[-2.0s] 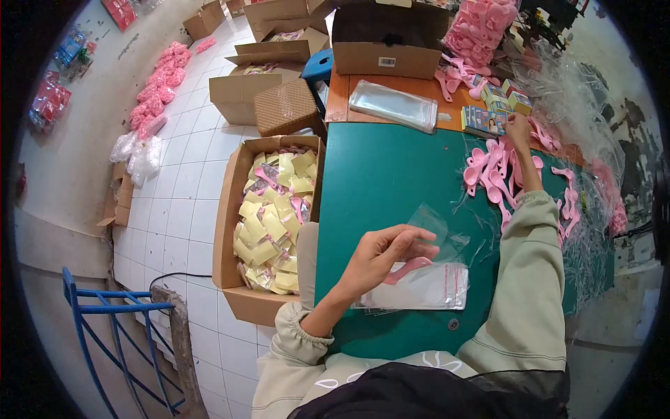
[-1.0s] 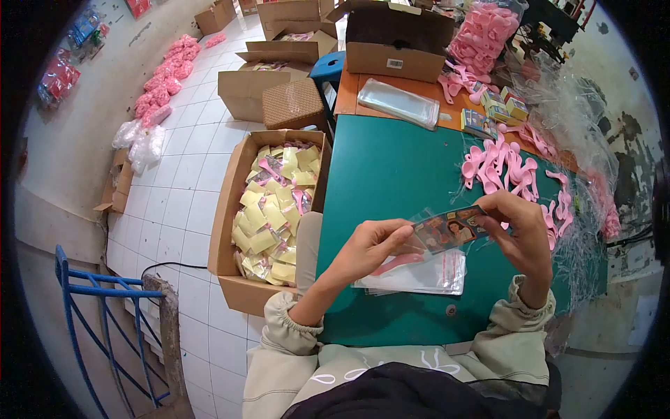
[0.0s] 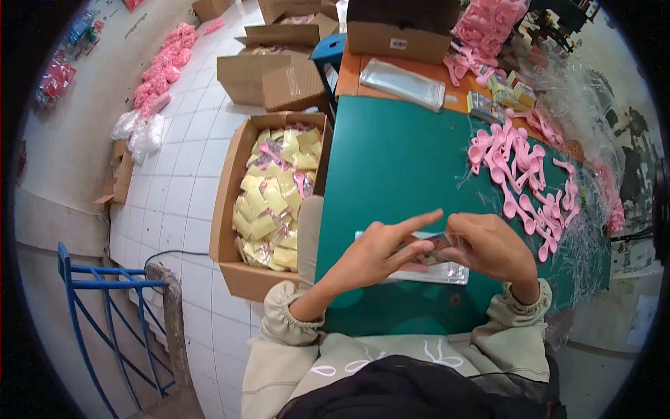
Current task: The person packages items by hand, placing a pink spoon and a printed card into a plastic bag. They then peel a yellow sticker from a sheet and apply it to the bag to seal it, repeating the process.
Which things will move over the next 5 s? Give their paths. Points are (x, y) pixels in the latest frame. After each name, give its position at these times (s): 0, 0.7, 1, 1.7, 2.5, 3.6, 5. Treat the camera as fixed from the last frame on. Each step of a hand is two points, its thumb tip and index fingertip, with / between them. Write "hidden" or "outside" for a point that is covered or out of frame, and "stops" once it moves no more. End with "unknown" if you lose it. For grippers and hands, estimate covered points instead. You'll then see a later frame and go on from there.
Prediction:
clear plastic bag: (429, 251) (408, 270) (416, 243) (387, 232) (394, 235) (387, 235) (393, 253)
pink plastic spoon: (410, 266) (398, 280) (408, 244) (404, 249) (404, 252) (402, 252) (405, 274)
printed card with yellow back: (438, 248) (406, 265) (411, 239) (390, 219) (390, 222) (388, 221) (389, 238)
left hand: (430, 248)/(437, 212) (375, 285)/(374, 229) (370, 256)/(351, 212) (366, 284)/(360, 250) (373, 274)/(364, 243) (379, 278)/(366, 241) (370, 291)/(373, 275)
right hand: (447, 251)/(455, 234) (430, 273)/(439, 275) (435, 256)/(442, 250) (385, 293)/(388, 283) (417, 291)/(418, 279) (398, 301)/(398, 291) (407, 289)/(408, 277)

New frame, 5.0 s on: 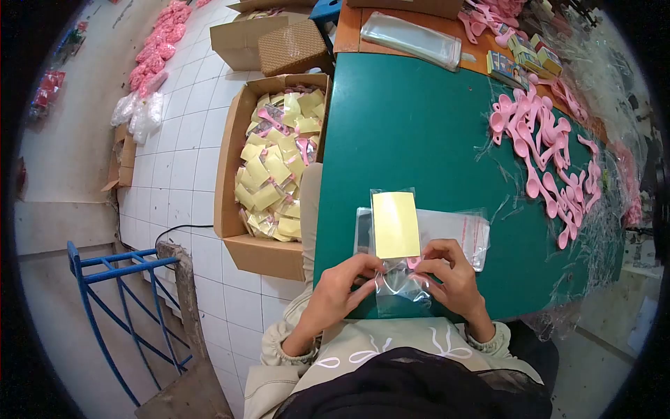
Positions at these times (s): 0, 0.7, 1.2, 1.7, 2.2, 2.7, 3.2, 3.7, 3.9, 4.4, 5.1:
clear plastic bag: (398, 249) (400, 234) (401, 243) (262, 174) (262, 174) (262, 174) hidden hidden hidden hidden hidden
pink plastic spoon: (414, 262) (417, 270) (415, 278) hidden hidden hidden hidden hidden hidden hidden hidden
printed card with yellow back: (396, 224) (398, 237) (394, 246) (266, 168) stops
pink plastic spoon: hidden hidden hidden (535, 155) (531, 196) (486, 231) (517, 193) (495, 190) (479, 199) (459, 198) (415, 196)
clear plastic bag: hidden hidden hidden (428, 236) (440, 237) (434, 223) (437, 210) (441, 211) (443, 206) (449, 186) (432, 175)
left hand: (374, 281)/(377, 263) (387, 277)/(380, 265) (385, 290)/(379, 254) (233, 223)/(209, 201) (450, 224)/(448, 209) (448, 203)/(450, 195) (448, 196)/(453, 173) (454, 203)/(460, 181) (462, 198)/(470, 179) (452, 171)/(462, 183) (407, 141)/(435, 153)
right hand: (415, 279)/(417, 267) (425, 264)/(432, 257) (440, 259)/(438, 237) (532, 144)/(537, 140) (573, 170)/(560, 177) (494, 244)/(488, 222) (535, 192)/(544, 177) (515, 179)/(534, 162) (508, 180)/(518, 168) (499, 224)/(499, 179) (518, 70)/(527, 81)

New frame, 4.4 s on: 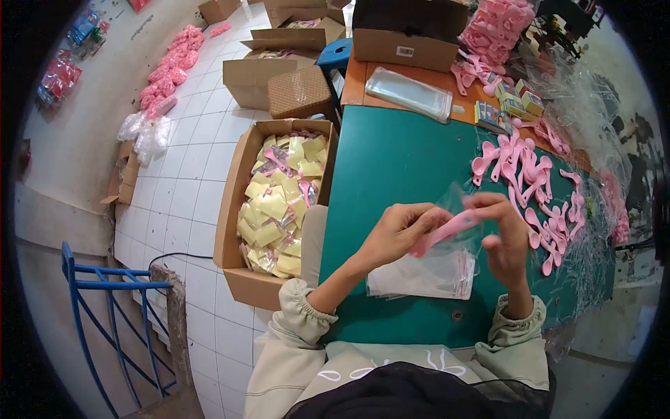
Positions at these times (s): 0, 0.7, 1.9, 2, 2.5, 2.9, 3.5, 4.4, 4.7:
pink plastic spoon: (444, 231) (408, 231) (404, 247) (403, 250) (394, 287) (396, 286) (410, 296) (401, 257) (400, 259)
clear plastic bag: (438, 225) (423, 216) (422, 220) (421, 223) (424, 262) (420, 270) (426, 282) (392, 243) (392, 244)
printed card with yellow back: hidden (492, 115) (464, 212) (463, 218) (428, 265) (417, 270) (414, 282) (393, 225) (391, 227)
left hand: (439, 211)/(447, 221) (402, 187)/(424, 196) (411, 210)/(425, 214) (413, 216)/(424, 222) (410, 264)/(412, 224) (372, 286)/(371, 242) (376, 291)/(376, 251) (362, 286)/(355, 255) (363, 291)/(360, 258)
right hand: (474, 248)/(475, 214) (503, 117)/(511, 126) (486, 196)/(486, 183) (480, 208)/(482, 194) (426, 272)/(435, 258) (436, 276)/(445, 272) (440, 284)/(445, 281) (375, 293)/(380, 282) (374, 298)/(378, 288)

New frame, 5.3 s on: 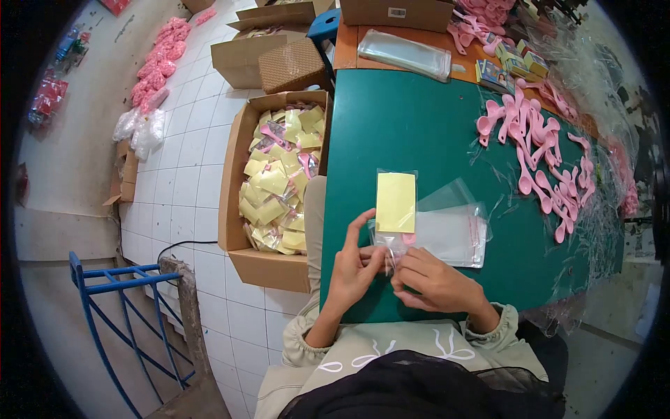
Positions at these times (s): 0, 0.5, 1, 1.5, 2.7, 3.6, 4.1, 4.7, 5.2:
pink plastic spoon: (408, 239) (412, 239) (420, 248) (417, 252) (417, 244) (390, 241) hidden hidden hidden
clear plastic bag: (396, 221) (399, 227) (404, 239) (400, 224) (399, 217) (367, 207) (273, 175) stops
printed card with yellow back: (396, 202) (393, 204) (396, 217) (394, 221) (393, 218) (360, 211) (268, 167) stops
pink plastic spoon: hidden hidden hidden hidden (493, 115) (493, 115) (494, 119) (492, 140) (487, 148)
left hand: (380, 247)/(370, 213) (384, 258)/(393, 243) (378, 270)/(387, 251) (387, 266)/(383, 257) (390, 254)/(384, 249) (353, 249)/(348, 216) (351, 195)/(338, 164) (475, 128)/(470, 112) (464, 131)/(459, 125)
right hand: (399, 293)/(403, 284) (570, 178)/(570, 171) (426, 260)/(426, 249) (428, 264)/(429, 256) (425, 241)/(425, 241) (454, 224)/(450, 210) (497, 122)/(492, 111) (498, 142)/(489, 137) (505, 165)/(495, 152)

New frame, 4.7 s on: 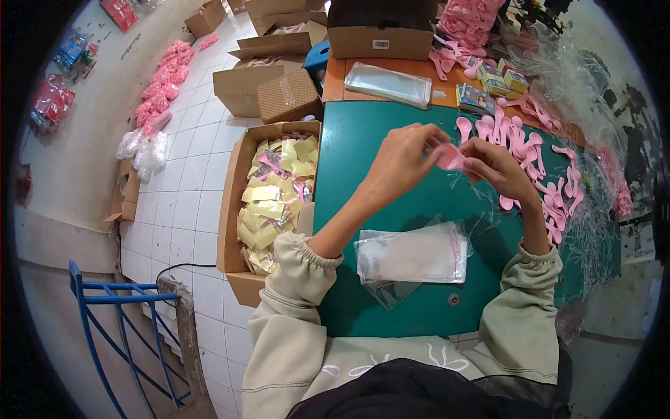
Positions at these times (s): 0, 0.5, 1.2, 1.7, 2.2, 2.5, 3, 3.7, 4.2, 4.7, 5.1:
pink plastic spoon: (459, 159) (455, 167) (475, 186) (487, 201) (462, 208) (437, 220) (375, 209) (356, 199) (362, 233) (353, 244) (369, 268)
clear plastic bag: (415, 255) (415, 255) (415, 255) (421, 246) (419, 239) (415, 234) (395, 190) (370, 190) (385, 215) (379, 220) (394, 252)
printed card with yellow back: hidden hidden hidden hidden hidden hidden (459, 72) (481, 97) (426, 184) (418, 213) (401, 251)
left hand: (443, 151)/(439, 136) (435, 154)/(432, 149) (444, 186)/(439, 182) (427, 228)/(426, 216) (428, 223)/(427, 210) (424, 209)/(431, 201) (381, 178)/(399, 186) (349, 180)/(368, 178) (362, 209)/(379, 209) (359, 215)/(375, 216) (391, 240)/(397, 222)
right hand: (468, 161)/(460, 157) (477, 182)/(466, 171) (499, 176)/(485, 159) (508, 183)/(510, 172) (486, 190)/(496, 183) (462, 195)/(471, 187) (465, 156)/(428, 163) (497, 95)/(499, 87) (455, 165)/(445, 153) (444, 191)/(426, 180) (408, 245)/(415, 224)

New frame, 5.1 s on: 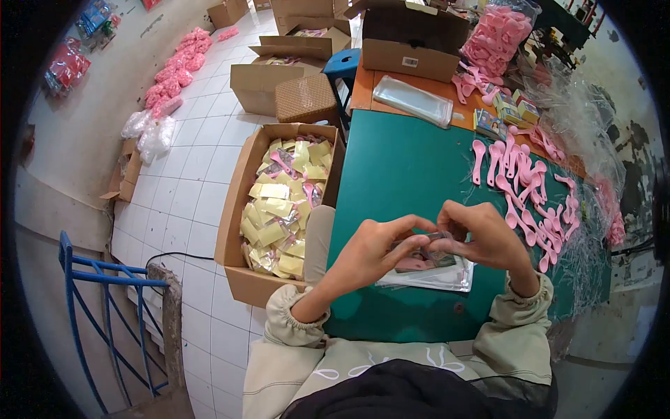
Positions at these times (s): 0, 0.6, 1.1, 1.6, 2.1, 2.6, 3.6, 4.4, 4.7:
pink plastic spoon: (408, 263) (401, 277) (413, 285) (415, 264) (416, 265) (414, 266) (416, 279) (415, 290) (413, 292)
clear plastic bag: (424, 252) (420, 269) (422, 279) (402, 251) (402, 251) (405, 253) (404, 269) (401, 261) (398, 263)
printed card with yellow back: (431, 251) (422, 265) (419, 272) (403, 233) (403, 234) (406, 233) (403, 245) (402, 256) (399, 257)
left hand: (423, 241)/(427, 226) (382, 273)/(381, 233) (384, 277)/(387, 242) (372, 291)/(370, 265) (379, 289)/(376, 261) (388, 279)/(386, 255) (383, 294)/(386, 281) (387, 292)/(381, 283) (386, 296)/(387, 276)
right hand: (437, 247)/(445, 228) (438, 267)/(450, 264) (443, 283)/(446, 279) (399, 306)/(398, 291) (392, 306)/(395, 295) (430, 317)/(433, 307) (419, 294)/(423, 284) (423, 285)/(426, 276) (424, 287)/(421, 267)

